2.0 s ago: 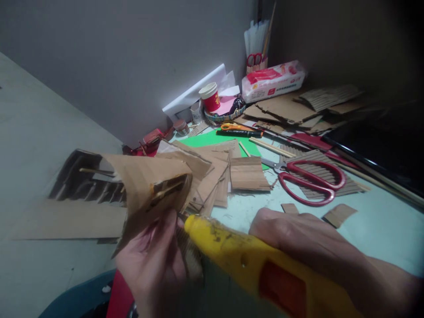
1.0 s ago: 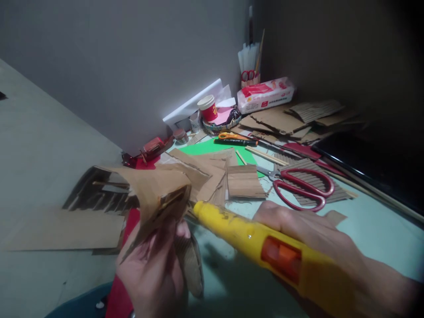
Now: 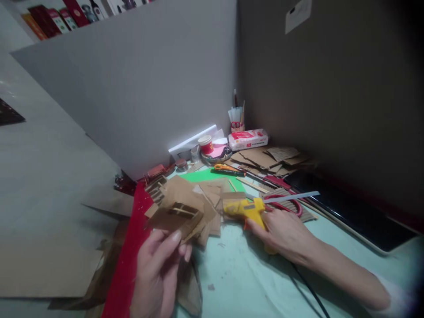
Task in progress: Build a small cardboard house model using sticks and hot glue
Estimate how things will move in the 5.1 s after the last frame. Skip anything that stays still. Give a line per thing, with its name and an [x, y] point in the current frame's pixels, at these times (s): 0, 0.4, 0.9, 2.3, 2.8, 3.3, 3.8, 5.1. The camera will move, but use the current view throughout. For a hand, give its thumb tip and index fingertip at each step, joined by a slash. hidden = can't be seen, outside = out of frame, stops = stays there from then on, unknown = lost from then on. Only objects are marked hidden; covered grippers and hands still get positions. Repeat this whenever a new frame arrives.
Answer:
yellow hot glue gun: [250, 213] [259, 221] stops
cardboard house model with windows: [176, 210] [204, 220] [241, 262] [231, 259] [237, 265] [229, 265] [242, 274] [232, 273]
left hand: [186, 230]/[172, 241] [202, 241]/[198, 243] [236, 284]/[230, 295] [222, 272]/[226, 276] [218, 273]/[228, 283] [212, 269]/[218, 264] [189, 252]/[192, 243] [217, 270]/[214, 251]
right hand: [249, 217]/[269, 236] [257, 218]/[255, 211] [262, 277]/[266, 288] [244, 280]/[247, 285] [251, 273]/[233, 234] [236, 289]/[216, 243] [245, 275]/[224, 223] [251, 281]/[237, 239]

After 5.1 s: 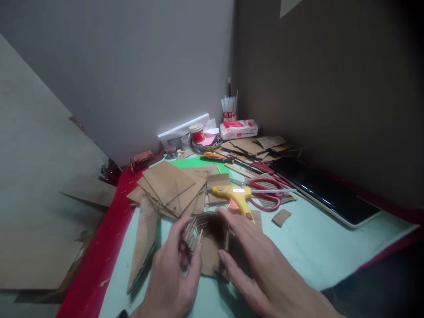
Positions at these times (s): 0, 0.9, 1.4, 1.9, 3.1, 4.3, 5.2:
cardboard house model with windows: [209, 243] [213, 239] [212, 237] [211, 236] [210, 237] [202, 238] [221, 239]
left hand: [194, 242]/[193, 224] [198, 241]/[197, 218] [201, 241]/[196, 219] [198, 240]/[199, 225] [201, 234]/[201, 237] [202, 236]/[188, 217] [183, 258]/[204, 218]
right hand: [227, 248]/[217, 210] [233, 248]/[218, 212] [233, 244]/[219, 210] [230, 248]/[219, 215] [234, 255]/[221, 218] [267, 248]/[237, 225] [258, 219]/[253, 215]

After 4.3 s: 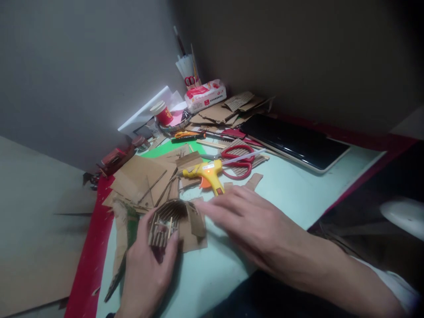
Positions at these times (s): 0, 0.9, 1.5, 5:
cardboard house model with windows: [176, 227] [174, 232] [162, 229] [192, 265]
left hand: [173, 227]/[159, 210] [120, 274]/[165, 212] [141, 269]/[162, 233] [164, 248]/[176, 246]
right hand: [229, 224]/[194, 211] [206, 202]/[193, 202] [195, 210]/[185, 208] [219, 243]/[196, 239]

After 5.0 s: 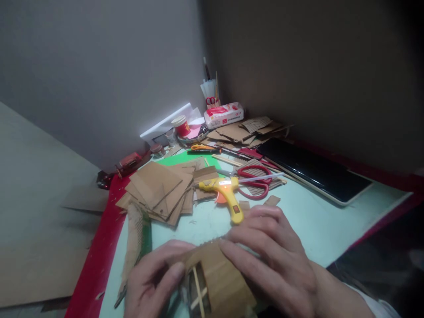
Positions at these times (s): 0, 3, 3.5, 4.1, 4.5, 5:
cardboard house model with windows: [213, 281] [199, 251] stops
square corrugated cardboard roof piece: [205, 176] [189, 161] [183, 230] [191, 252] [199, 252] [206, 249]
right hand: [247, 262]/[222, 254] [215, 158]/[216, 158] [211, 213]/[206, 230] [223, 238]/[213, 250] [227, 242]/[220, 250] [234, 224]/[217, 224]

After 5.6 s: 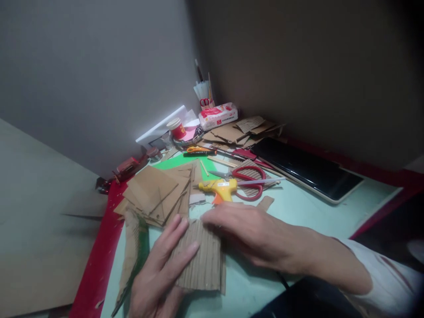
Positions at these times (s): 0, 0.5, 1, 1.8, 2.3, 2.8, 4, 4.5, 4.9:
square corrugated cardboard roof piece: [201, 256] [200, 256] [199, 258] [119, 234] [144, 250] [178, 255] [195, 255] [195, 243] [190, 244]
left hand: [185, 277]/[199, 244] [185, 274]/[196, 239] [184, 271]/[195, 241] [108, 248]/[105, 232] [135, 262]/[122, 257] [149, 263]/[164, 254] [170, 282]/[180, 257] [173, 278]/[185, 256] [171, 276]/[177, 249]
right hand: [227, 238]/[202, 229] [221, 248]/[198, 231] [214, 269]/[184, 235] [183, 246]/[172, 217] [176, 268]/[150, 271] [211, 291]/[185, 274] [219, 291]/outside [215, 306]/[193, 293] [201, 303]/[187, 285]

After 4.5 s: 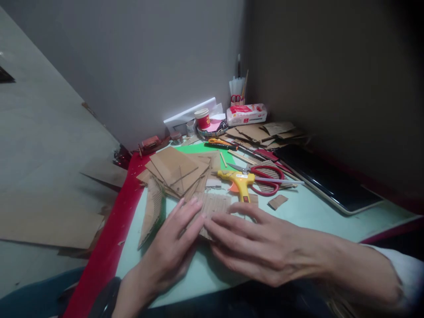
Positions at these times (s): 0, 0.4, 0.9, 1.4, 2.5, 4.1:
cardboard house model with windows: hidden hidden [211, 213] hidden [231, 214] [223, 220]
square corrugated cardboard roof piece: [215, 212] [213, 210] [214, 247] [212, 233] [230, 178] [218, 181]
left hand: [189, 236]/[207, 218] [188, 233]/[203, 211] [179, 209]/[186, 183] [189, 220]/[196, 192] [190, 184]/[201, 172] [205, 190]/[209, 179]
right hand: [231, 255]/[211, 245] [224, 247]/[209, 236] [222, 196]/[205, 198] [228, 211]/[218, 220] [254, 196]/[254, 209] [246, 206]/[236, 207]

